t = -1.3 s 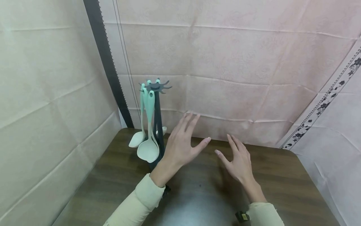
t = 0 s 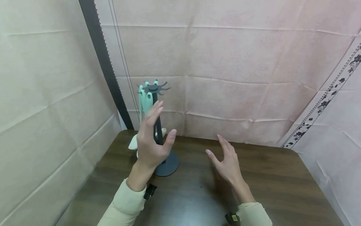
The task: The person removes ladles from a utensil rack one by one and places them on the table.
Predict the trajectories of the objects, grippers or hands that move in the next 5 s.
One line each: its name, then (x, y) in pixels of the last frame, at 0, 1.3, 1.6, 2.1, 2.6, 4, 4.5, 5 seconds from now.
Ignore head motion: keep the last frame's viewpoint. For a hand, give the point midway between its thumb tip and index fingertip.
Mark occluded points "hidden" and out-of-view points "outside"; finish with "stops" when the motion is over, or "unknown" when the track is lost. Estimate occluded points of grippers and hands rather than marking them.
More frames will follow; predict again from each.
left hand: (167, 119) (135, 122) (134, 120) (139, 120) (141, 120) (139, 92) (162, 87) (166, 93)
right hand: (211, 143) (189, 141) (181, 138) (169, 139) (164, 144) (168, 143) stops

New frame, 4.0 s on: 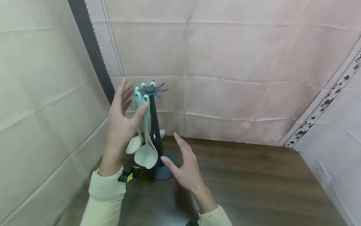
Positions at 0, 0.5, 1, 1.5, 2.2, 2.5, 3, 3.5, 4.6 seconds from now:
left hand: (136, 92) (161, 87) (165, 94) (166, 92) (168, 91) (170, 89) (173, 84) (171, 85) (172, 89)

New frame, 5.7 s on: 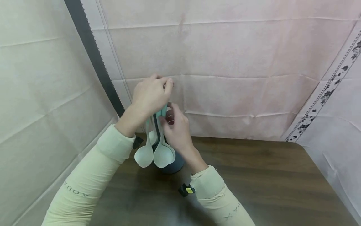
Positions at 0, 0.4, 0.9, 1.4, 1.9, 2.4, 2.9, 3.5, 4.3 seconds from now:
white ladle with mint handle: (162, 132) (163, 136) (168, 134) (172, 137) (172, 136) (170, 135) (176, 132) (189, 134) (208, 138)
left hand: (170, 80) (171, 82) (168, 85) (168, 87) (170, 87) (170, 87) (170, 87) (168, 86) (165, 85)
right hand: (161, 110) (161, 112) (164, 110) (166, 110) (169, 111) (169, 110) (176, 106) (193, 111) (210, 118)

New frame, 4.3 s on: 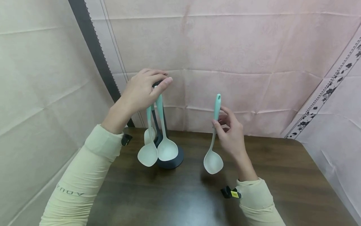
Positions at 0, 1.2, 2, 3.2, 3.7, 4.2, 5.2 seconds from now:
white ladle with mint handle: (214, 135) (250, 140) (278, 158) (291, 177) (290, 181) (289, 184) (287, 173)
right hand: (214, 114) (249, 117) (275, 131) (285, 150) unknown

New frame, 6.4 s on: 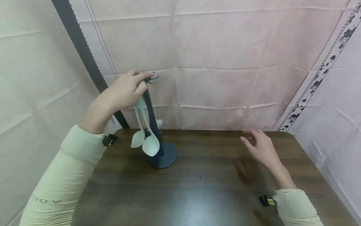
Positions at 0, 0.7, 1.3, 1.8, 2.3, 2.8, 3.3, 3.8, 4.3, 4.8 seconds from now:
left hand: (148, 77) (148, 74) (148, 77) (144, 70) (146, 72) (149, 79) (158, 73) (161, 82) stops
right hand: (241, 135) (240, 137) (239, 138) (237, 140) (236, 141) (235, 142) (232, 144) (231, 146) (218, 140) (182, 118)

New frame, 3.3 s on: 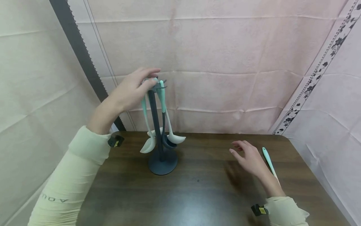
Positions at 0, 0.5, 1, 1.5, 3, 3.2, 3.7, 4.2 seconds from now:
dark ladle with mint handle: (164, 117) (164, 117) (164, 117) (164, 117) (168, 120) (166, 125) (164, 129) (178, 125)
left hand: (158, 76) (161, 85) stops
right hand: (230, 147) (229, 149) (217, 143) (182, 121) (164, 103) (163, 104) (161, 106) (168, 105)

